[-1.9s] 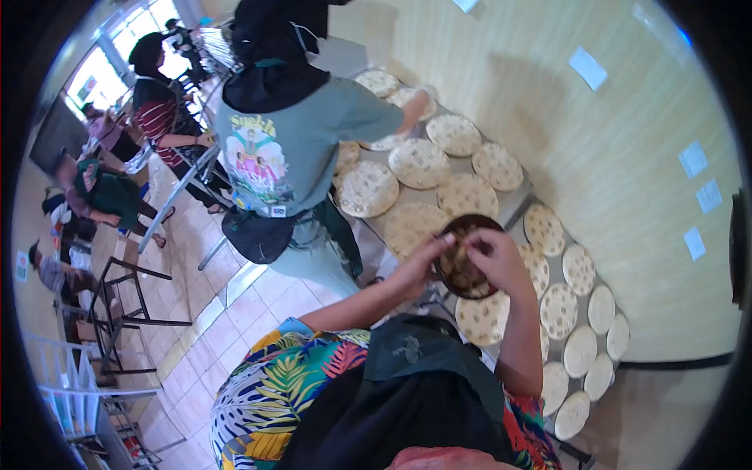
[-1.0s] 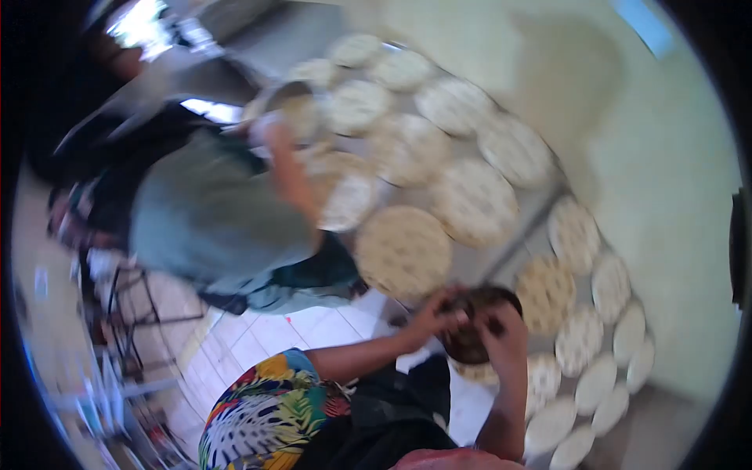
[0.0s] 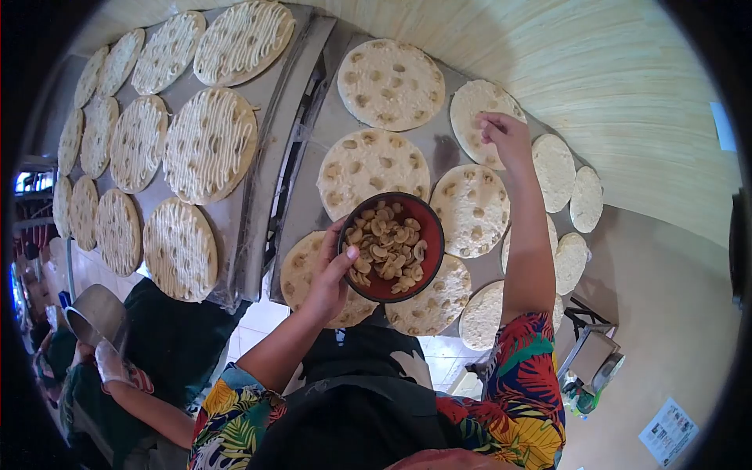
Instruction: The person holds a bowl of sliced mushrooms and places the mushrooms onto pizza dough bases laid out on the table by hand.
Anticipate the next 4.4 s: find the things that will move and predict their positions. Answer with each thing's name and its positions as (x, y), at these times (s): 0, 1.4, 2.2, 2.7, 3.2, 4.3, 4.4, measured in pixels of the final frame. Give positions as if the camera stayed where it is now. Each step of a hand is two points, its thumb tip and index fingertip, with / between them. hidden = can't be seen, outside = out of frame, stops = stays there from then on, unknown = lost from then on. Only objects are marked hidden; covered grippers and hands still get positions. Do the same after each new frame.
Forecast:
red and black bowl of sliced mushrooms: (390, 247) (408, 191) (425, 198) (438, 205) (445, 206) (427, 207) (423, 205)
left hand: (354, 248)/(352, 219) (375, 189)/(368, 170) (395, 193)/(388, 173) (417, 203)/(398, 176) (436, 214)/(407, 175) (416, 222)/(388, 176) (410, 220)/(386, 177)
right hand: (484, 122)/(479, 118) (446, 186)/(440, 180) (447, 215)/(437, 201) (463, 214)/(456, 199) (439, 199)/(446, 183) (429, 198)/(427, 186) (431, 199)/(428, 185)

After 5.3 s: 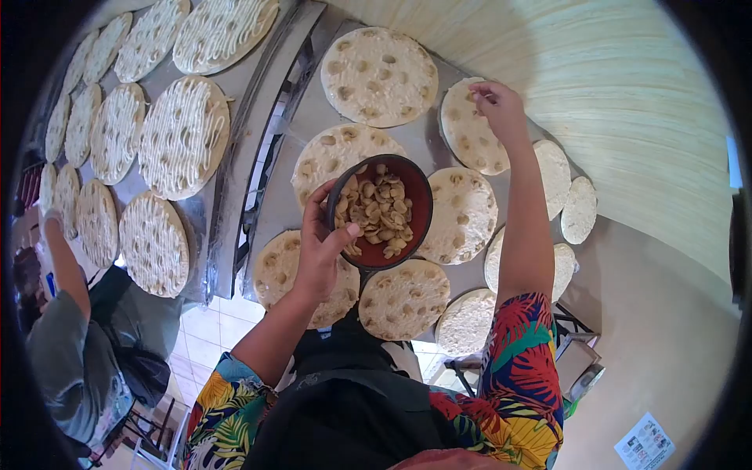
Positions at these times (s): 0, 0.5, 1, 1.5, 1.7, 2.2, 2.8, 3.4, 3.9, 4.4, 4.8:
red and black bowl of sliced mushrooms: (380, 211) (368, 216) (373, 215) (378, 215) (377, 214) (382, 208) (391, 203) (405, 207) (408, 242) (348, 432) (344, 452)
right hand: (476, 96)/(470, 92) (464, 87)/(460, 84) (482, 84)/(481, 81) (468, 87)/(471, 87) (466, 97)/(472, 97) (473, 90)/(482, 90) (484, 82)/(482, 77) (485, 92)/(478, 85) (520, 189)/(524, 182) (354, 429)/(356, 423) (345, 469)/(339, 464)

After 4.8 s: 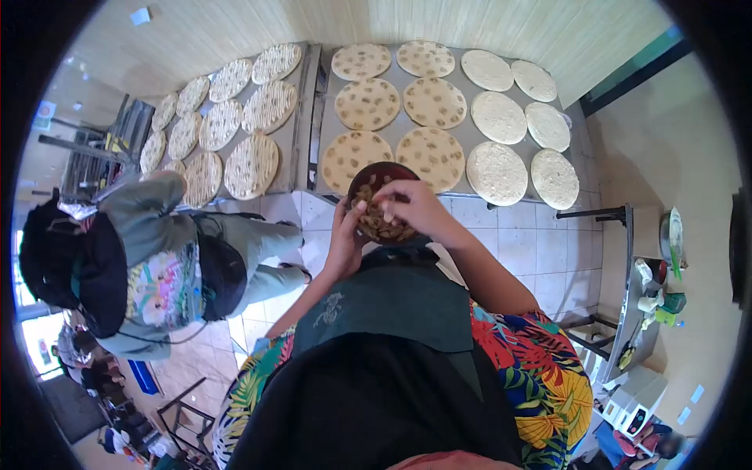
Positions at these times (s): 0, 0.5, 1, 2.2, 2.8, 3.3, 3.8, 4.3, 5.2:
red and black bowl of sliced mushrooms: (387, 202) (463, 188) (516, 177) (467, 139) (411, 136) (406, 140) (397, 133) (371, 129) (408, 110)
left hand: (361, 205)/(360, 192) (443, 183)/(431, 171) (501, 177)/(484, 161) (457, 139)/(434, 128) (398, 136)/(385, 136) (393, 143)/(382, 142) (381, 136)/(372, 137) (352, 131)/(348, 135) (390, 108)/(383, 112)
right hand: (387, 207)/(380, 202) (465, 196)/(459, 184) (530, 159)/(523, 150) (477, 169)/(477, 164) (439, 89)/(439, 89) (430, 96)/(429, 93) (450, 87)/(449, 87) (448, 89)/(446, 87) (423, 102)/(417, 94)

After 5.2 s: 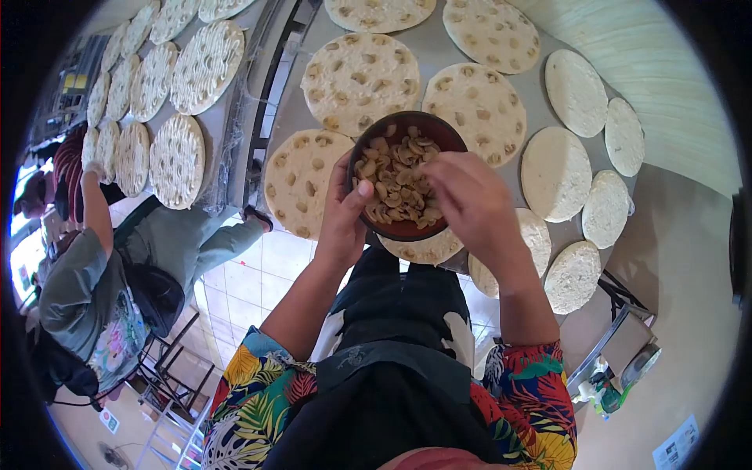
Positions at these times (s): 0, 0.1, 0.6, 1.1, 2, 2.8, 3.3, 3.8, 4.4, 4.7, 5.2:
red and black bowl of sliced mushrooms: (408, 175) (422, 183) (481, 217) (510, 216) (538, 227) (565, 244) (560, 237) (537, 221) (511, 224) (504, 225) (505, 230)
left hand: (365, 181)/(363, 150) (385, 187)/(375, 152) (459, 213)/(447, 180) (492, 210)/(481, 187) (523, 225)/(511, 198) (556, 250)/(541, 208) (549, 242)/(533, 201) (520, 221)/(505, 189) (489, 230)/(472, 195) (480, 232)/(464, 196) (484, 238)/(467, 199)
right hand: (441, 186)/(435, 168) (440, 200)/(432, 182) (487, 225)/(487, 215) (574, 178)/(577, 173) (550, 249)/(553, 239) (554, 233)/(558, 219) (547, 230)/(550, 217) (598, 211)/(595, 204) (562, 155)/(561, 151) (574, 162)/(572, 155) (560, 191)/(559, 184)

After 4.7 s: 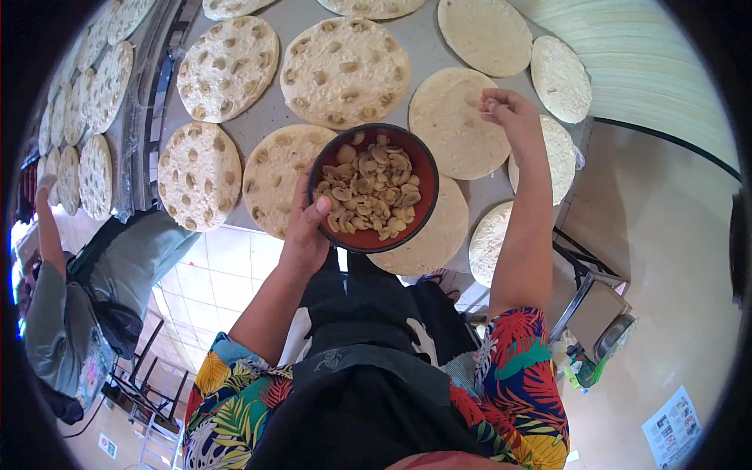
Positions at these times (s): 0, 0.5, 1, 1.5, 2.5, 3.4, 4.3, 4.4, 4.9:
red and black bowl of sliced mushrooms: (374, 188) (373, 193) (375, 199) (378, 202) (410, 199) (438, 194) (427, 185) (421, 182) (386, 175)
pinch of mushroom slices: hidden hidden hidden hidden hidden hidden (419, 176) (427, 177) (454, 121)
left hand: (325, 201)/(326, 162) (324, 207)/(326, 164) (328, 213)/(330, 171) (332, 214)/(334, 174) (365, 207)/(365, 167) (422, 212)/(392, 163) (400, 196)/(383, 159) (391, 192)/(378, 157) (342, 188)/(339, 156)
right hand: (486, 103)/(485, 96) (471, 140)/(469, 131) (480, 159)/(478, 151) (497, 120)/(494, 112) (401, 205)/(391, 187) (415, 181)/(421, 172) (421, 179)/(411, 161) (434, 176)/(421, 159) (453, 119)/(455, 113)

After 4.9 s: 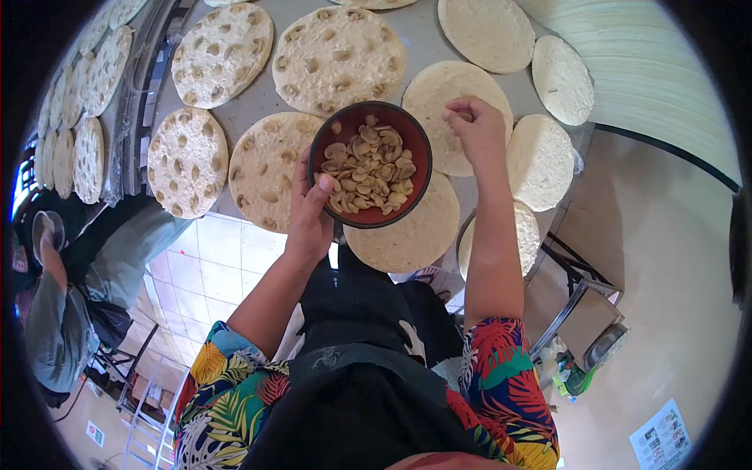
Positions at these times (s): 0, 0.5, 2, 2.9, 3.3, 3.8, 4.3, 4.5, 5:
red and black bowl of sliced mushrooms: (370, 164) (362, 162) (377, 173) (399, 188) (386, 182) (369, 174) (402, 190) (378, 176) (371, 181)
pinch of mushroom slices: (448, 114) (485, 119) (490, 126) hidden hidden hidden hidden hidden hidden
mushroom slice: hidden hidden hidden (442, 155) (482, 74) (476, 76) stops
mushroom slice: hidden hidden hidden hidden hidden hidden (389, 177) (472, 158) (447, 168)
left hand: (321, 175)/(324, 144) (317, 176)/(317, 145) (332, 186)/(332, 151) (360, 193)/(355, 157) unknown
right hand: (447, 112)/(449, 106) (491, 116)/(487, 109) (491, 126)/(494, 122) (450, 170)/(444, 153) (490, 72)/(492, 68) (432, 119)/(438, 110) (400, 187)/(405, 178) (475, 166)/(479, 162) (452, 180)/(453, 172)

